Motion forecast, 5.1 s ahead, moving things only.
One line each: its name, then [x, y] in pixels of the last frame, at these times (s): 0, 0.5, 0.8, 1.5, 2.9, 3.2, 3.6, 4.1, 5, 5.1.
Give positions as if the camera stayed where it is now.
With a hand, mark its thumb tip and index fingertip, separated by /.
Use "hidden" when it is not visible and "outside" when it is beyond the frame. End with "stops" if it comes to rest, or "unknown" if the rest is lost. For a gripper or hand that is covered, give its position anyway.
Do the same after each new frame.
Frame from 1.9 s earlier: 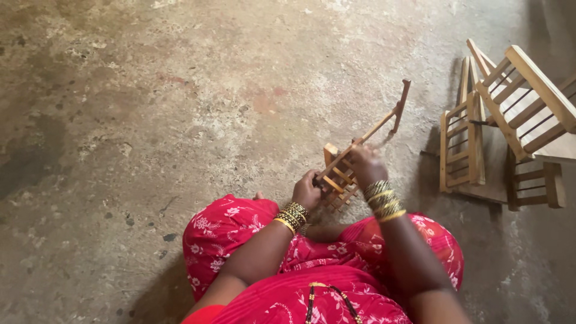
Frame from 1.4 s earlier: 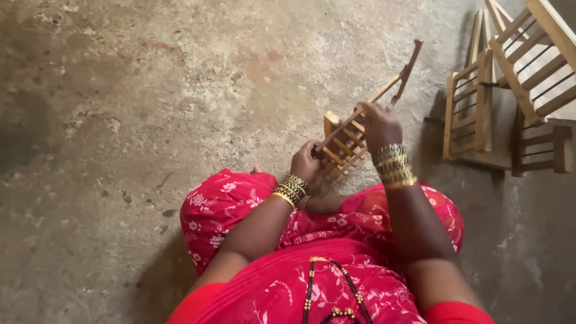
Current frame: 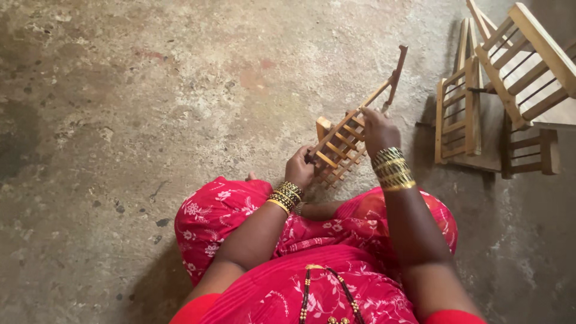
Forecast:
small wooden toy cart: [340, 147] [350, 141] [355, 146] [360, 153] [340, 147] [349, 145] [382, 144] [404, 170] [393, 167] [392, 165]
dark sandpaper piece: hidden hidden hidden hidden [440, 159] [452, 155] [478, 153] [504, 175] [453, 161] [466, 157]
left hand: [313, 162]/[317, 148] [322, 165]/[323, 149] [327, 163]/[330, 148] [337, 168]/[340, 153] [318, 146]/[305, 156] [329, 142]/[308, 150] [409, 162]/[403, 141] [414, 188]/[414, 181] [406, 184]/[406, 181] [405, 183]/[403, 182]
right hand: [359, 118]/[357, 110] [355, 170]/[344, 164] [375, 123]/[370, 117] [367, 143]/[374, 133] [453, 159]/[451, 152] [466, 155]/[463, 149] [493, 152]/[488, 145] [508, 176]/[509, 168] [459, 154]/[460, 149] [463, 154]/[469, 151]

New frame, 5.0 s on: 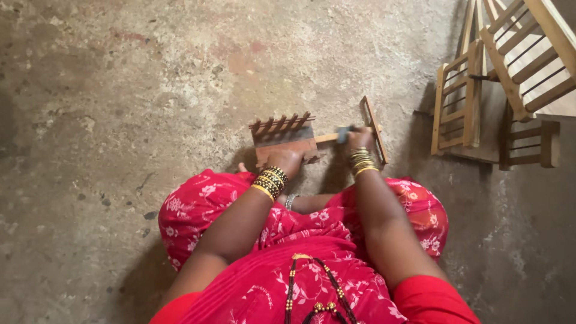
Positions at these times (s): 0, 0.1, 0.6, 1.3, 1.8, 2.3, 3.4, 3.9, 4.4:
small wooden toy cart: [288, 142] [288, 140] [290, 138] [293, 142] [293, 144] [295, 145] [294, 148] stops
dark sandpaper piece: [345, 135] [358, 132] [362, 130] [328, 142] [329, 142] [336, 142] [361, 139] [353, 140] [342, 144]
left hand: [299, 157]/[302, 155] [299, 157]/[301, 156] [298, 157]/[301, 157] [302, 162]/[305, 161] [304, 162]/[305, 162] [305, 163]/[308, 162] [306, 165]/[306, 165] stops
right hand: [348, 129]/[352, 124] [354, 128]/[362, 126] [353, 123]/[358, 119] [339, 136]/[343, 130] [337, 134]/[339, 130] [341, 137]/[345, 132] [350, 136]/[355, 133] [355, 136]/[358, 132] [345, 138]/[351, 133]

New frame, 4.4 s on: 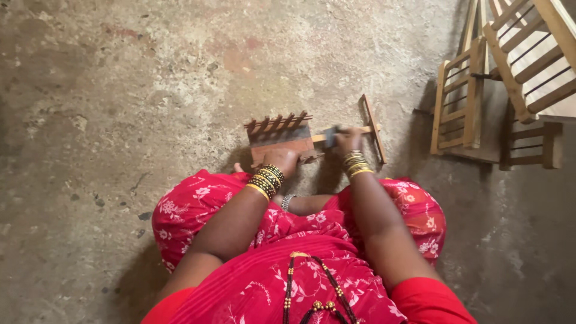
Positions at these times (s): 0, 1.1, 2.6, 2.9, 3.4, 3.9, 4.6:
small wooden toy cart: [283, 141] [238, 117] [231, 114] [230, 113] [231, 112] [227, 109] [204, 116]
dark sandpaper piece: [331, 136] [332, 152] [327, 133] [321, 140] [324, 130] [321, 124] [304, 162]
left hand: [294, 160]/[297, 159] [239, 124]/[239, 128] [318, 182]/[312, 182] [316, 182]/[310, 182] [317, 180]/[311, 181] [316, 180]/[309, 177] [252, 147]/[241, 129]
right hand: [335, 130]/[341, 124] [335, 146]/[338, 147] [327, 134]/[334, 131] [324, 137]/[328, 135] [324, 129]/[332, 131] [321, 123]/[328, 126] [307, 156]/[314, 156]

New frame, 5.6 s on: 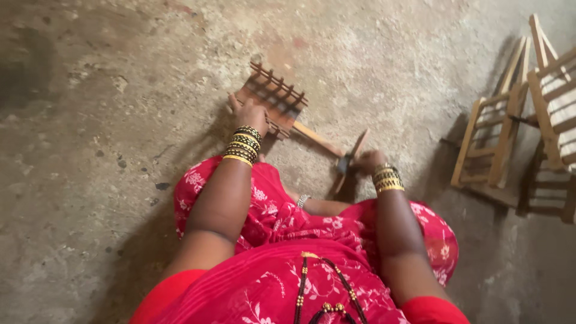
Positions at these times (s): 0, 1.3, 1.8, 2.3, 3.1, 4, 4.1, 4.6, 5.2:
small wooden toy cart: [272, 103] [308, 110] [299, 101] [295, 101] [299, 100] [311, 116] stops
dark sandpaper piece: [345, 164] [343, 115] [332, 111] [322, 125] [338, 148] [345, 141] [345, 127] [347, 119] [334, 112]
left hand: [267, 123]/[266, 121] [303, 101]/[297, 110] [291, 88]/[284, 96] [287, 89]/[279, 99] [300, 136]/[277, 74] [300, 131]/[276, 93] [297, 132]/[275, 98] [297, 129]/[277, 93] [296, 128]/[276, 93]
right hand: [351, 163]/[359, 163] [348, 120]/[351, 112] [335, 122]/[327, 115] [327, 129]/[318, 119] [344, 153]/[343, 146] [345, 140]/[350, 139] [344, 131]/[348, 129] [349, 121]/[353, 119] [342, 117]/[347, 112]

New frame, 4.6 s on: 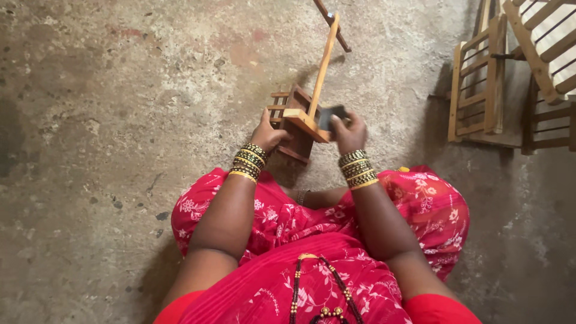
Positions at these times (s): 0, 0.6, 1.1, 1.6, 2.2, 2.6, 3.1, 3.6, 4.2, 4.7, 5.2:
dark sandpaper piece: [331, 117] [318, 114] [320, 113] [326, 123] [332, 143] [336, 142] [346, 138] [309, 131] [335, 136] [320, 133] [322, 130]
left hand: [289, 136]/[263, 107] [288, 135]/[262, 107] [289, 134]/[262, 106] [303, 129]/[264, 103] [294, 122]/[284, 111] [293, 121]/[284, 110] [290, 127]/[287, 113] [292, 137]/[279, 103] [285, 136]/[274, 99] [285, 135]/[275, 98] [291, 136]/[280, 100]
right hand: [333, 118]/[336, 115] [326, 117]/[329, 111] [328, 120]/[331, 114] [331, 126]/[336, 121] [328, 145]/[333, 149] [335, 144]/[337, 144] [347, 139]/[352, 139] [323, 137]/[315, 127] [348, 141]/[336, 136] [338, 137]/[327, 133] [332, 135]/[323, 126]

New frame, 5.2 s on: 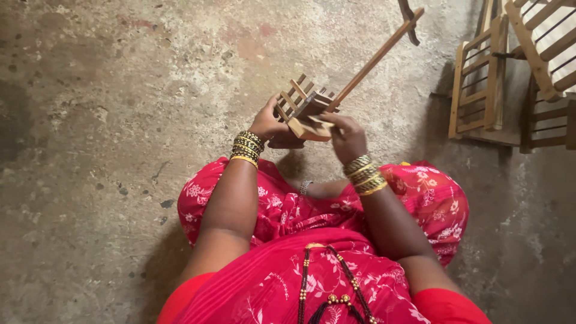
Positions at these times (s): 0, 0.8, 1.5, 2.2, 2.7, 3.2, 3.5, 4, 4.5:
small wooden toy cart: [305, 110] [305, 110] [308, 110] [313, 115] [312, 115] [305, 110] [305, 117] [323, 127] [319, 128]
dark sandpaper piece: [322, 121] [309, 131] [355, 125] [334, 121] [346, 107] [350, 109] [337, 115] [356, 128] [332, 156]
left hand: [293, 127]/[284, 93] [293, 128]/[284, 94] [294, 127]/[284, 93] [301, 134]/[293, 96] [302, 134]/[288, 97] [295, 134]/[297, 93] [303, 140]/[312, 106] [322, 166]/[315, 137] [318, 164]/[318, 158]
right hand: [332, 126]/[323, 117] [316, 131]/[305, 122] [356, 129]/[352, 121] [346, 127]/[336, 122] [343, 118]/[340, 105] [349, 116]/[345, 110] [337, 132]/[335, 118] [356, 137]/[354, 128] [336, 162]/[333, 160]

